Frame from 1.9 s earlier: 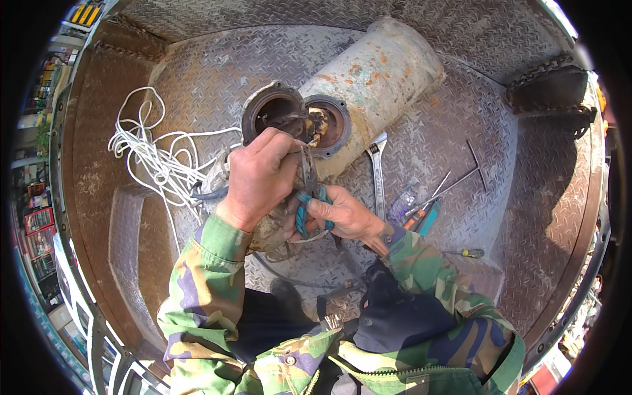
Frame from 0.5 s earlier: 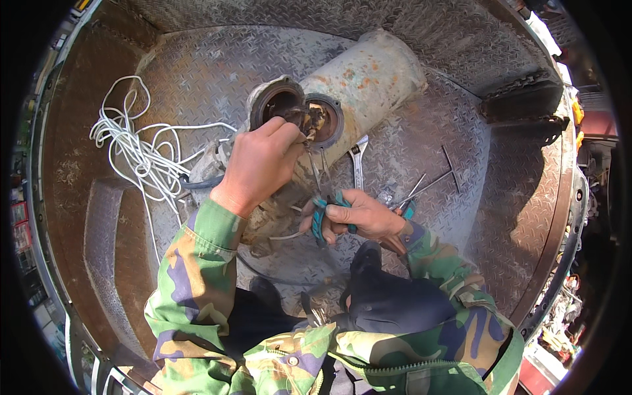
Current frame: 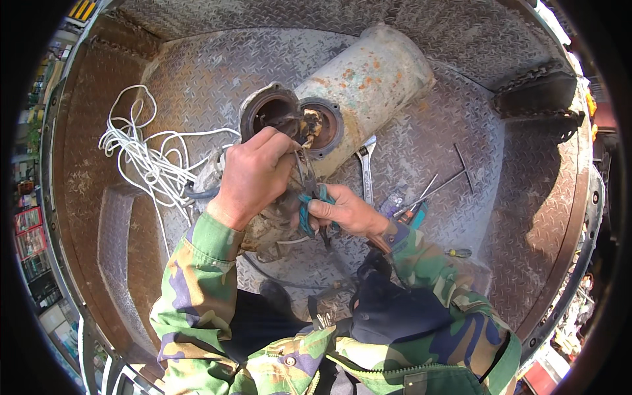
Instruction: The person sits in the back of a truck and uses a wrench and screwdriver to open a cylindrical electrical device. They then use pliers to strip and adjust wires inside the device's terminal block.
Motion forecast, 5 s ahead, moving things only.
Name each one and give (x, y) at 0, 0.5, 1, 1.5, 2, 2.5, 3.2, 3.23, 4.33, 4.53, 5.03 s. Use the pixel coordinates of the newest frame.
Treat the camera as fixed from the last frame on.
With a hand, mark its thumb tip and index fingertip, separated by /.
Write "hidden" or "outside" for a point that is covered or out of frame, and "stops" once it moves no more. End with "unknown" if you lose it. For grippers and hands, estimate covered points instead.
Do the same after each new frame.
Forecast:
teal-handled needle-nose pliers: (312, 194) (311, 192) (342, 165) (367, 181) (316, 199) (316, 192) (353, 168) (357, 172) hidden hidden (364, 231)
left hand: (289, 154)/(291, 149) (291, 155)/(292, 149) (295, 158)/(291, 152) (298, 154)/(296, 146) (282, 153)/(288, 145) (281, 154)/(288, 144) (283, 159)/(286, 153) (283, 159)/(286, 153) (293, 160)/(295, 151) (296, 163)/(300, 152) (303, 162)/(300, 157)
right hand: (308, 204)/(296, 210) (308, 203)/(296, 208) (368, 159)/(370, 151) (369, 192)/(372, 186) (311, 212)/(289, 216) (308, 204)/(289, 213) (370, 178)/(366, 164) (371, 181)/(368, 167) (314, 157)/(309, 170) (317, 162)/(317, 172) (321, 157)/(330, 158)

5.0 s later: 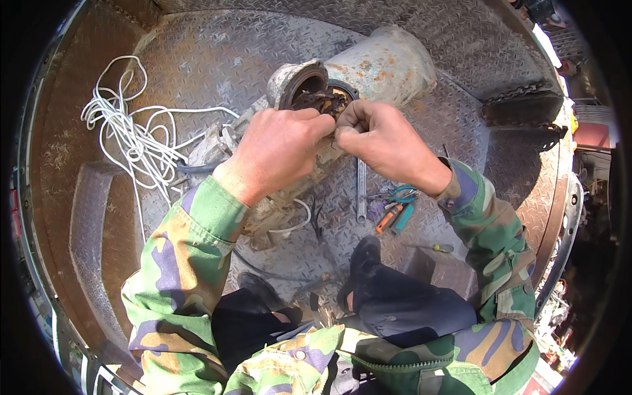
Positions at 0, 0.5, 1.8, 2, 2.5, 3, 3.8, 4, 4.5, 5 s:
left hand: (319, 141)/(318, 135) (327, 135)/(323, 129) (311, 136)/(313, 123) (312, 137)/(315, 125) (315, 136)/(316, 126) (313, 138)/(316, 125) (311, 140)/(312, 126) (311, 137)/(314, 124) (311, 135)/(313, 125) (314, 135)/(321, 121)
right hand: (341, 137)/(348, 139) (341, 145)/(342, 150) (334, 144)/(331, 137) (339, 136)/(333, 134) (330, 158)/(336, 149) (339, 142)/(334, 135) (336, 151)/(341, 138) (338, 145)/(340, 134) (325, 150)/(333, 144) (346, 126)/(341, 139)

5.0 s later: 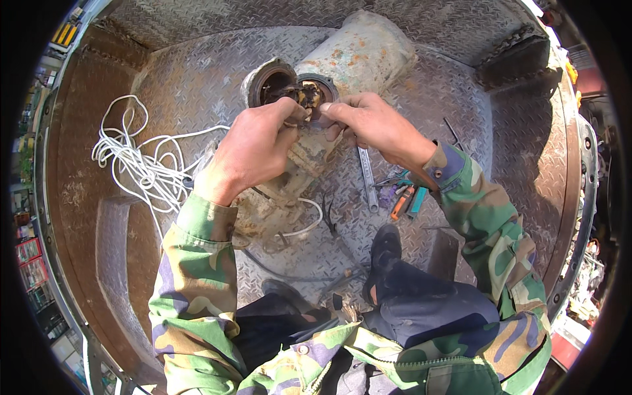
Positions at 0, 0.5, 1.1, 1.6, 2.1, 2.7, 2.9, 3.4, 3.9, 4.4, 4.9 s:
left hand: (295, 129)/(298, 115) (297, 120)/(292, 111) (290, 125)/(291, 109) (293, 124)/(290, 109) (292, 124)/(291, 108) (291, 126)/(289, 111) (287, 131)/(286, 118) (303, 122)/(300, 111) (316, 120)/(314, 110) (317, 118)/(315, 110) (316, 118)/(310, 112)
right hand: (323, 114)/(324, 128) (310, 102)/(320, 111) (327, 113)/(324, 134) (303, 150)/(306, 153) (329, 141)/(330, 140) (313, 131)/(324, 112) (320, 116)/(334, 118) (320, 118)/(323, 121) (339, 116)/(340, 108) (323, 117)/(333, 121) (330, 112)/(339, 104)

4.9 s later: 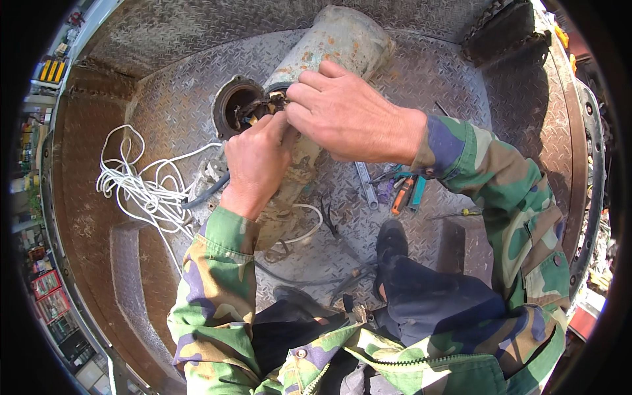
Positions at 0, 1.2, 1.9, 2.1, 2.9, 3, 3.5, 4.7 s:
left hand: (294, 126)/(288, 121) (279, 128)/(270, 118) (296, 115)/(293, 110) (299, 115)/(295, 107) (298, 115)/(292, 112) (297, 116)/(292, 113) (293, 121)/(291, 113) (274, 142)/(276, 134)
right hand: (303, 120)/(311, 110) (306, 94)/(303, 90) (319, 114)/(311, 95) (317, 115)/(317, 102) (300, 112)/(294, 101) (302, 112)/(296, 104) (297, 87)/(301, 99) (296, 116)/(296, 105)

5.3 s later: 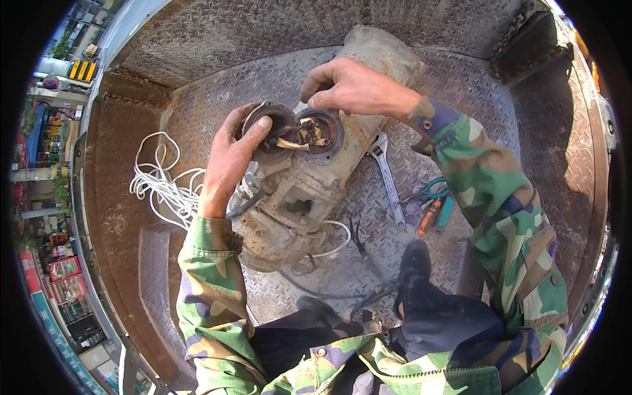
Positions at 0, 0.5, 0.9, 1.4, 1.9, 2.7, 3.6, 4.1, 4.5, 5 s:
round metal terminal cover: (269, 128) (269, 126) (272, 123) (267, 125) (270, 126) (270, 127) (264, 143) (266, 139) stops
bundle of taped black and yellow wires: (301, 135) (300, 148) (308, 138) (306, 138) (303, 141) (301, 134) (295, 142) (294, 141) (290, 139) (296, 135)
left hand: (265, 117)/(257, 106) (266, 121)/(259, 110) (296, 140)/(294, 124) (290, 137)/(292, 129) (288, 142)/(289, 137) (269, 113)/(265, 107) (258, 135)/(252, 131) (257, 137)/(251, 126) (261, 138)/(248, 116) (280, 138)/(276, 126)
right hand: (316, 104)/(312, 100) (320, 138)/(310, 130) (318, 138)/(310, 128) (318, 141)/(315, 132) (316, 143)/(319, 131) (318, 138)/(316, 121) (318, 127)/(308, 121) (320, 131)/(311, 125) (305, 136)/(304, 127) (319, 132)/(314, 123)

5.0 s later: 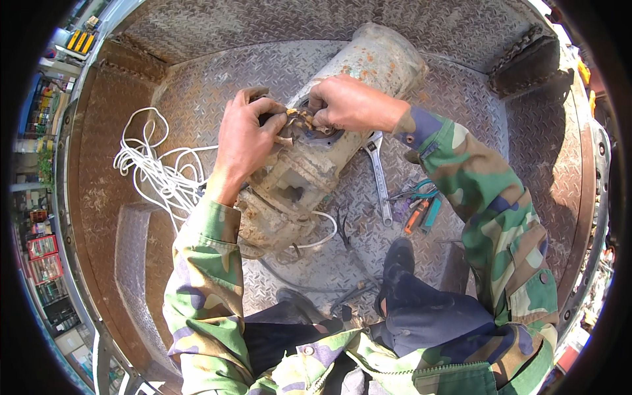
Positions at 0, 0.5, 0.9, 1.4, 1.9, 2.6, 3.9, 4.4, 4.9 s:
teal utility knife: (432, 213) (432, 213) (432, 213) (430, 216) (453, 188) (366, 127) (233, 59) (341, 119) (339, 120)
left hand: (280, 119)/(277, 107) (292, 117)/(277, 106) (288, 118)/(275, 109) (284, 118)/(279, 105) (293, 123)/(292, 106) (316, 151)/(315, 143) (315, 160)/(313, 144) stops
right hand: (320, 118)/(315, 109) (319, 116)/(314, 109) (346, 102)/(352, 101) (434, 196)/(452, 192) (470, 173)/(462, 174) (362, 137)/(365, 130) (287, 49)/(296, 31) (349, 130)/(359, 115) (345, 133)/(352, 119)

